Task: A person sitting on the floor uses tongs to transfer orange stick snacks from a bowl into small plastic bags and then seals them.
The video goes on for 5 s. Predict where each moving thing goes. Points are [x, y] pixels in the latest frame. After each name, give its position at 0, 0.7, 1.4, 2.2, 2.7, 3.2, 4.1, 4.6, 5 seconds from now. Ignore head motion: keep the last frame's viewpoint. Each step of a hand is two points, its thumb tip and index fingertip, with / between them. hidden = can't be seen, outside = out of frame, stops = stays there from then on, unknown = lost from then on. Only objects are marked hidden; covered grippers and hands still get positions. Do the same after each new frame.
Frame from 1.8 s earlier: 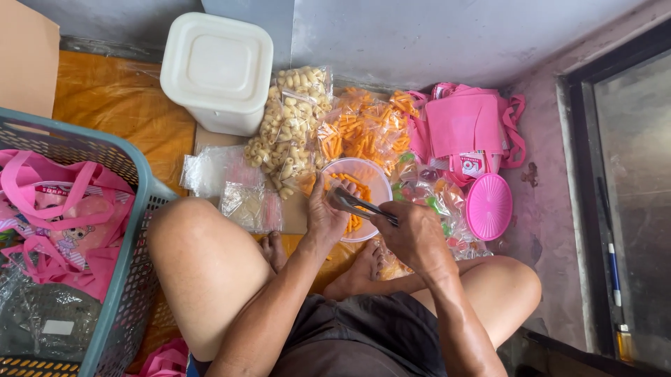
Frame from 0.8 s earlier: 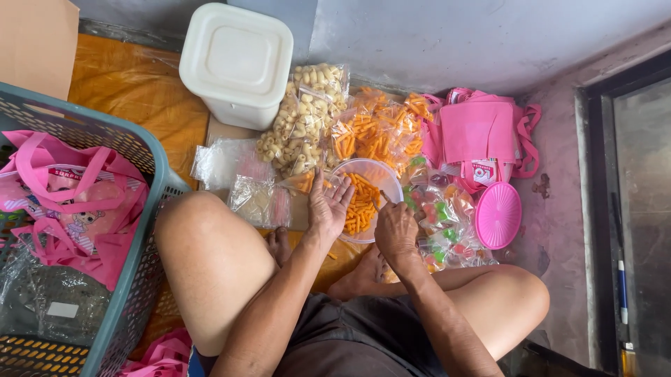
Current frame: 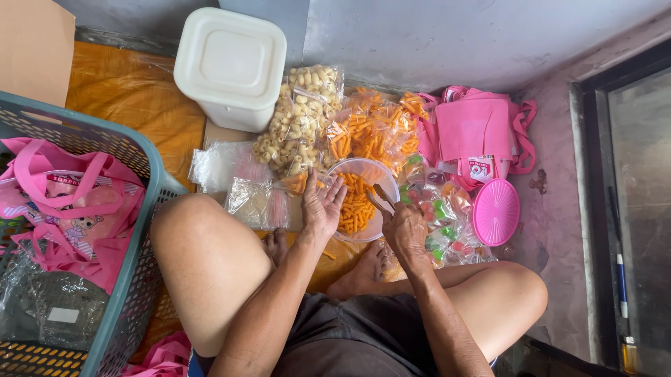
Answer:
metal tongs with black handle: [384, 202] [382, 218] [377, 209] [373, 223] [378, 221] [363, 213] [374, 215] [367, 219] [362, 222]
small clear zip bag of orange sticks: [304, 184] [306, 184] [304, 182] [304, 183] [303, 184] [310, 186] [322, 184] [355, 179] [394, 169]
left hand: [310, 169]/[316, 170] [307, 168]/[333, 173] [307, 167]/[325, 174] [308, 168]/[321, 177] [307, 166]/[320, 176] [308, 165]/[331, 173] [324, 173]/[340, 166] [342, 180]/[383, 164] [356, 160]/[374, 120]
right hand: [384, 214]/[395, 212] [400, 241]/[402, 223] [390, 229]/[395, 214] [379, 224]/[385, 226] [390, 226]/[394, 226] [379, 232]/[380, 218] [362, 231]/[386, 207] [389, 196]/[382, 200] [435, 154]/[435, 154]

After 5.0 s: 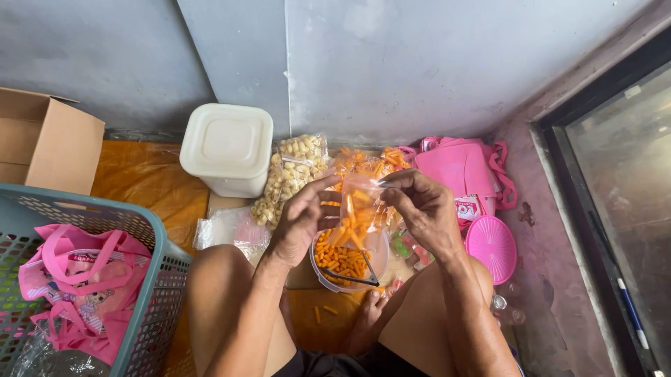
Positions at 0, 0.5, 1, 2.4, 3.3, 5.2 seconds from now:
small clear zip bag of orange sticks: [356, 213] [351, 196] [359, 185] [355, 192] [339, 193] hidden
left hand: [319, 209]/[339, 177] [351, 175]/[353, 168] [358, 172]/[349, 152] [361, 185]/[345, 151] [323, 172]/[314, 160] [296, 306]/[246, 271]
right hand: [388, 197]/[388, 197] [376, 177]/[379, 167] [383, 170]/[387, 162] [366, 185]/[378, 174] [366, 182]/[372, 177] [359, 243]/[367, 220]

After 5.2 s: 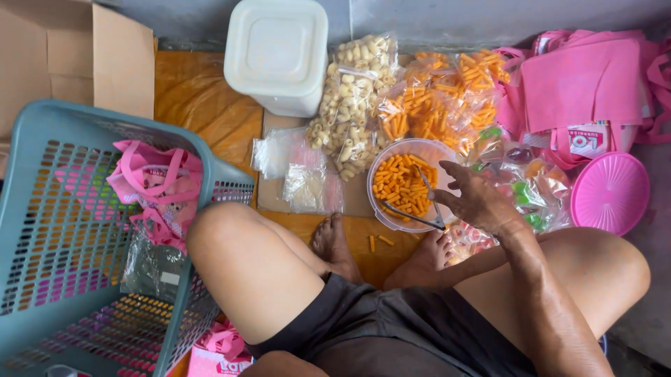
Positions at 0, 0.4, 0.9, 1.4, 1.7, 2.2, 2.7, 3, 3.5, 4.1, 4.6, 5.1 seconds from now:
small empty clear zip bag: hidden hidden hidden hidden hidden hidden hidden hidden hidden [316, 196] [378, 173] [371, 151]
left hand: outside [256, 129]/[189, 84] [251, 89]/[225, 75] [252, 88]/[229, 74] [253, 87]/[235, 75] [259, 91]/[242, 79] [259, 90]/[245, 78] [262, 90]/[247, 79] [263, 84]/[255, 80] [299, 99]/[281, 96] [383, 172]/[370, 155] [385, 145]/[377, 141]
right hand: [432, 198]/[445, 168] [341, 225]/[340, 221] [322, 199]/[324, 179] [327, 191]/[329, 174] [320, 192]/[324, 179] [325, 206]/[327, 195] [325, 220]/[326, 213] [309, 221]/[311, 216] [310, 226]/[313, 224] [323, 203]/[326, 195] [397, 168]/[403, 157] [417, 220]/[429, 211]

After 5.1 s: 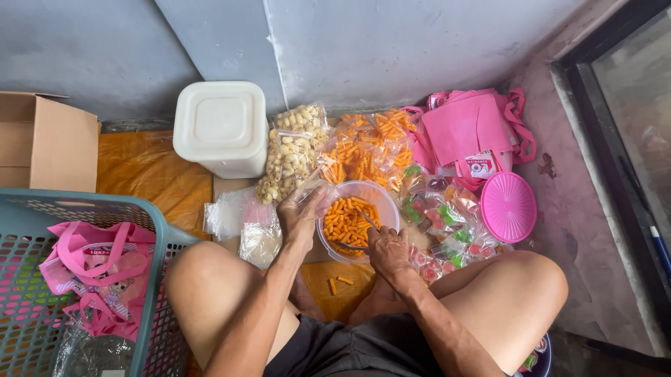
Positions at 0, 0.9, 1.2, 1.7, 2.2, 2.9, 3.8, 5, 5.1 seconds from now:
metal tongs with black handle: [365, 235] [365, 224] [365, 223] [368, 224] [371, 225] [359, 220] [356, 226] [352, 222] [349, 222]
small empty clear zip bag: [312, 193] [313, 192] [314, 187] [320, 186] [310, 183] [311, 189] [306, 185] [298, 184] [294, 181]
left hand: [322, 185]/[316, 184] [322, 183]/[320, 183] [319, 184]/[320, 186] [326, 192]/[327, 193] [331, 195]/[322, 192] [330, 193]/[327, 197] [341, 201]/[329, 196] [314, 185]/[326, 183] [307, 181]/[322, 179]
right hand: [367, 251]/[376, 241] [387, 243]/[381, 239] [387, 241]/[380, 241] [390, 241]/[382, 241] [391, 238]/[382, 239] [380, 244]/[378, 237] [363, 245]/[366, 226] [357, 244]/[364, 223] [358, 247]/[364, 225]

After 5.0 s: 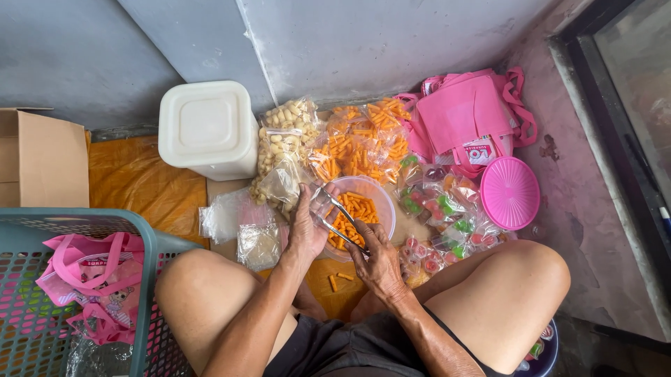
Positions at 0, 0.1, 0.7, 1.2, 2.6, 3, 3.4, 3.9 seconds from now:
metal tongs with black handle: [342, 221] [339, 222] [341, 226] [332, 225] [367, 236] [355, 240] [363, 211] [358, 226]
small empty clear zip bag: [285, 184] [280, 182] [291, 181] [296, 201] stops
left hand: [301, 185]/[315, 181] [292, 182]/[310, 178] [308, 190]/[323, 184] [325, 199]/[329, 194] [310, 193]/[312, 201] stops
right hand: [348, 244]/[354, 222] [349, 247]/[354, 224] [349, 252]/[354, 228] [341, 253]/[344, 234] [379, 244]/[386, 230] [367, 246]/[375, 227] [374, 223]/[380, 210] [372, 227]/[374, 224]

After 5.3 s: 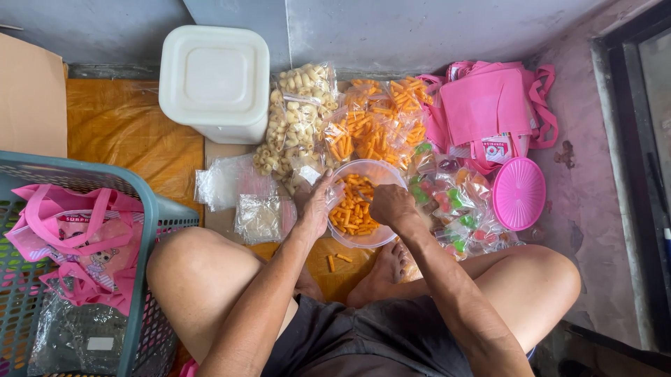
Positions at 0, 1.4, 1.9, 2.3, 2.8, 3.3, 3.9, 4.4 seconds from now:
metal tongs with black handle: [366, 200] [368, 210] [373, 210] [374, 213] [367, 207] [381, 227] [379, 208] [370, 207]
small empty clear zip bag: [307, 176] [306, 175] [304, 173] [282, 176] [293, 198] [290, 200] [293, 203] [295, 206]
left hand: [331, 170]/[321, 178] [331, 169]/[323, 177] [328, 168]/[326, 175] [300, 159]/[303, 167] [291, 176]/[297, 181] [282, 177]/[295, 184] stops
right hand: [375, 206]/[385, 201] [379, 221]/[402, 227] [382, 228]/[392, 210] [383, 236]/[388, 213] [380, 227]/[381, 214] [394, 253]/[391, 229] [392, 230]/[392, 209] [383, 226]/[386, 216]

